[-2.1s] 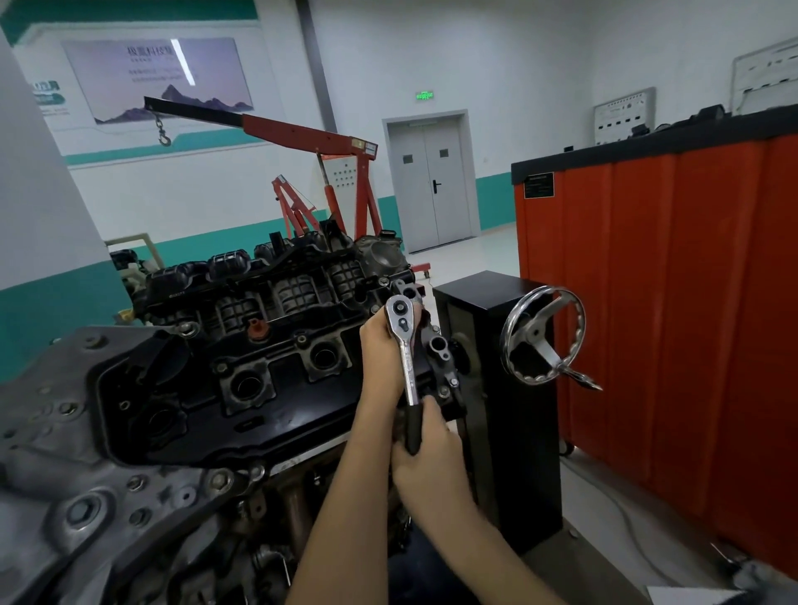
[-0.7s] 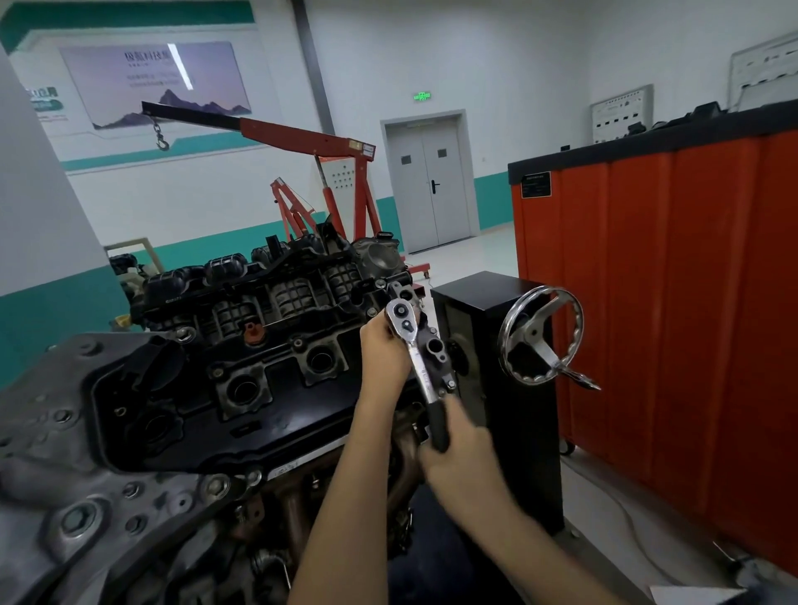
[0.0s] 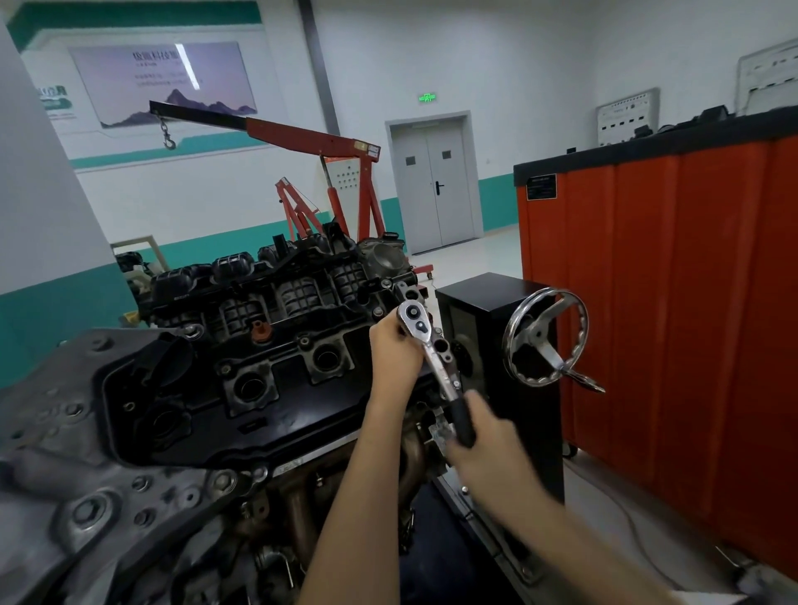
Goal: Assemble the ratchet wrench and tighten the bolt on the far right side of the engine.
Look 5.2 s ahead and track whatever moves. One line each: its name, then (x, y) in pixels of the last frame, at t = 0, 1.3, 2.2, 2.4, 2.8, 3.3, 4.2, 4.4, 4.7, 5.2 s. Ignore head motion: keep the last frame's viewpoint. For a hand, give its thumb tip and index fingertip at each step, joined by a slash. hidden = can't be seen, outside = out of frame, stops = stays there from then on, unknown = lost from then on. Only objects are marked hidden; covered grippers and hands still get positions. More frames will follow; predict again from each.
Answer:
chrome ratchet wrench with black grip and extension: (439, 371) (460, 340) (423, 376) (429, 372) (451, 365) (468, 334) (457, 334) (431, 376) (447, 361) (422, 383)
left hand: (418, 322)/(418, 336) (412, 320)/(431, 324) (424, 307)/(409, 330) (421, 310)/(403, 332) (417, 318)/(425, 332) (416, 328)/(426, 335) (410, 320)/(424, 326) (419, 318)/(414, 329) (416, 319)/(418, 334) (418, 327)/(417, 327)
right hand: (447, 441)/(445, 422) (500, 378)/(494, 365) (416, 443)/(419, 417) (440, 441)/(434, 413) (471, 425)/(465, 402) (510, 369)/(500, 355) (503, 362)/(495, 352) (421, 449)/(423, 432) (470, 427)/(459, 404) (407, 452)/(408, 443)

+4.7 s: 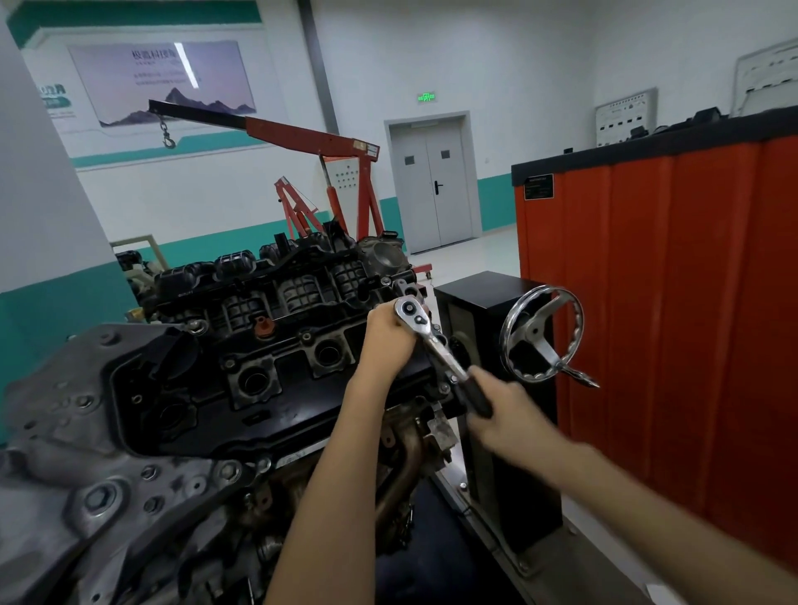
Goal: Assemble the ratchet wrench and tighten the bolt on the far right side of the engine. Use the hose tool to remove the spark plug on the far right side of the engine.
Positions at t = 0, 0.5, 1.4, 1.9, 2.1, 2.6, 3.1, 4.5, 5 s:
chrome ratchet wrench with black grip and extension: (445, 355) (421, 376) (442, 387) (487, 330) (497, 372) hidden hidden outside hidden
left hand: (415, 315)/(417, 328) (417, 323)/(416, 322) (423, 320)/(422, 331) (450, 264)/(431, 288) (456, 294)/(425, 303) unknown
right hand: (467, 419)/(456, 396) (406, 443)/(407, 434) (426, 405)/(435, 418) (461, 347)/(479, 379) (468, 382)/(494, 430) unknown

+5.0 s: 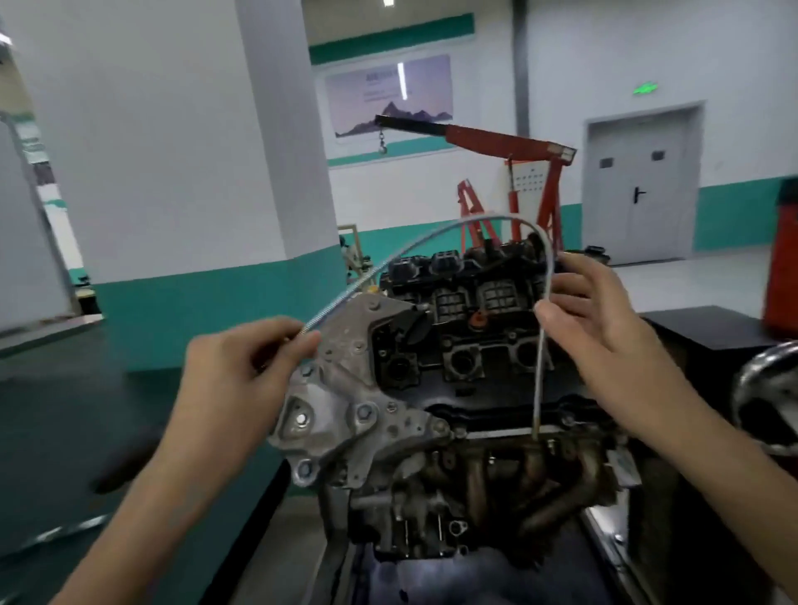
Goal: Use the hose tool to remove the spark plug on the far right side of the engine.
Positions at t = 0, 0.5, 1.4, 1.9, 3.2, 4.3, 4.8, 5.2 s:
flexible metal hose pickup tool with black handle: hidden (694, 343) (712, 379) (707, 389) outside outside (721, 391) outside
chrome spark plug socket: hidden hidden hidden hidden (560, 329) (551, 349) (558, 347) (558, 351)

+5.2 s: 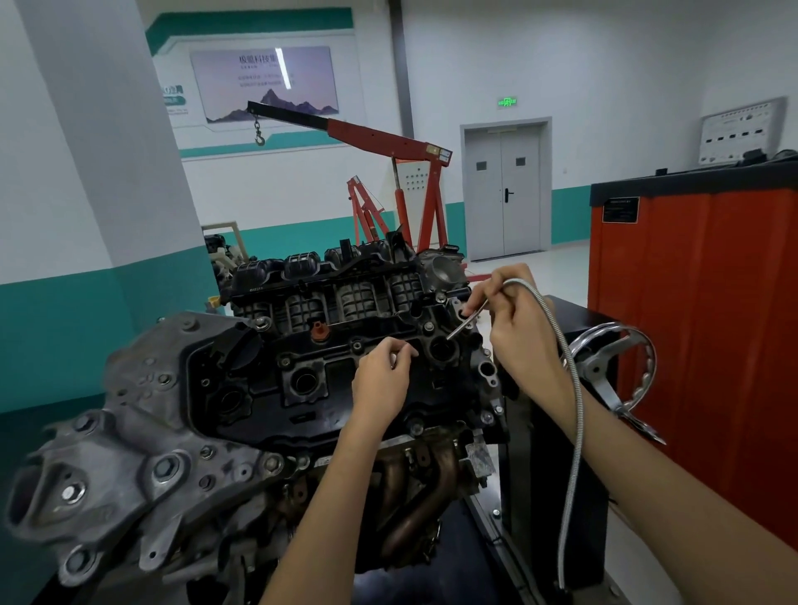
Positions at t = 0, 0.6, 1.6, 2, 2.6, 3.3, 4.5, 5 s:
flexible metal hose pickup tool with black handle: (575, 374) (580, 398) (568, 373) (553, 390) (510, 395) (553, 375) (558, 387) (517, 391)
chrome spark plug socket: (394, 358) (400, 360) (401, 359) (402, 362) hidden hidden (414, 392) (498, 420)
left hand: (405, 344)/(415, 355) (411, 347)/(420, 353) (417, 350)/(420, 353) (417, 353)/(421, 356) (512, 391)/(542, 430) (448, 390)/(464, 426) (434, 372)/(444, 394) (532, 388)/(533, 434)
right hand: (496, 288)/(490, 289) (500, 304)/(494, 302) (485, 282)/(478, 283) (482, 302)/(472, 300) (459, 320)/(451, 320) (482, 284)/(476, 286) (486, 301)/(478, 305) (460, 317)/(455, 319)

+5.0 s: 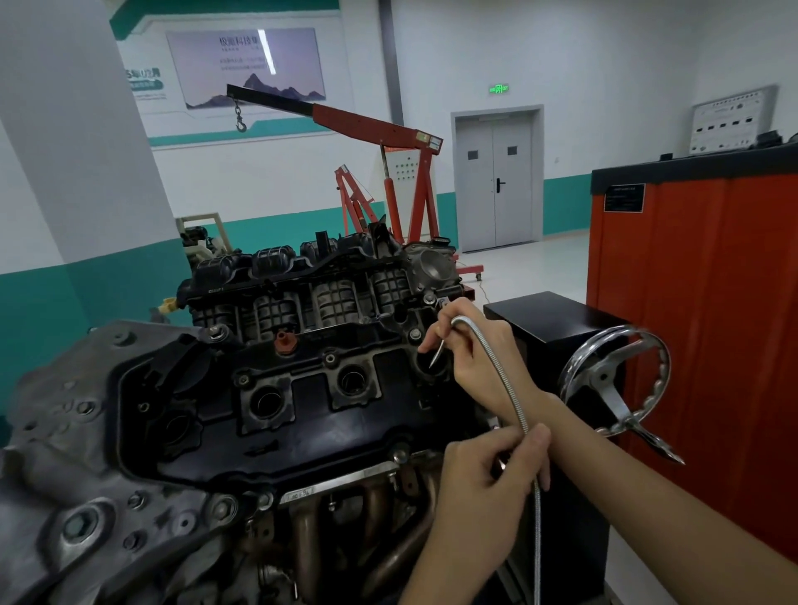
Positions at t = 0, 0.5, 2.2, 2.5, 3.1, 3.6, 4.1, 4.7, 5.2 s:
flexible metal hose pickup tool with black handle: (522, 422) (561, 403) hidden hidden (534, 402) (575, 389) (518, 408) (513, 405) (546, 404)
chrome spark plug socket: (500, 464) hidden hidden hidden (386, 377) stops
left hand: (543, 422)/(544, 484) (592, 418)/(585, 493) unknown
right hand: (451, 326)/(445, 329) (469, 290)/(463, 295) unknown

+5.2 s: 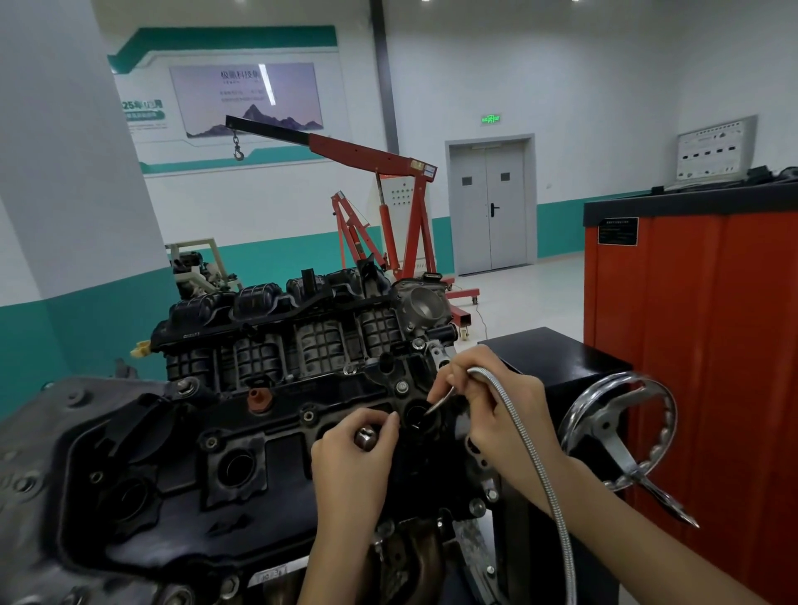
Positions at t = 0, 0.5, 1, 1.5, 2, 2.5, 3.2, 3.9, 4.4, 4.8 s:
flexible metal hose pickup tool with black handle: (545, 480) (489, 484) (542, 483) (561, 470) (485, 464) (530, 468) (574, 451) (529, 475) (489, 486) (492, 481)
right hand: (473, 371)/(459, 381) (453, 402)/(427, 397) (460, 370)/(446, 381) (468, 351)/(458, 364) (437, 357)/(420, 372) (455, 358)/(438, 368) (475, 329)/(463, 340) (467, 371)/(451, 376) (451, 399)/(432, 400) (451, 380)/(431, 385)

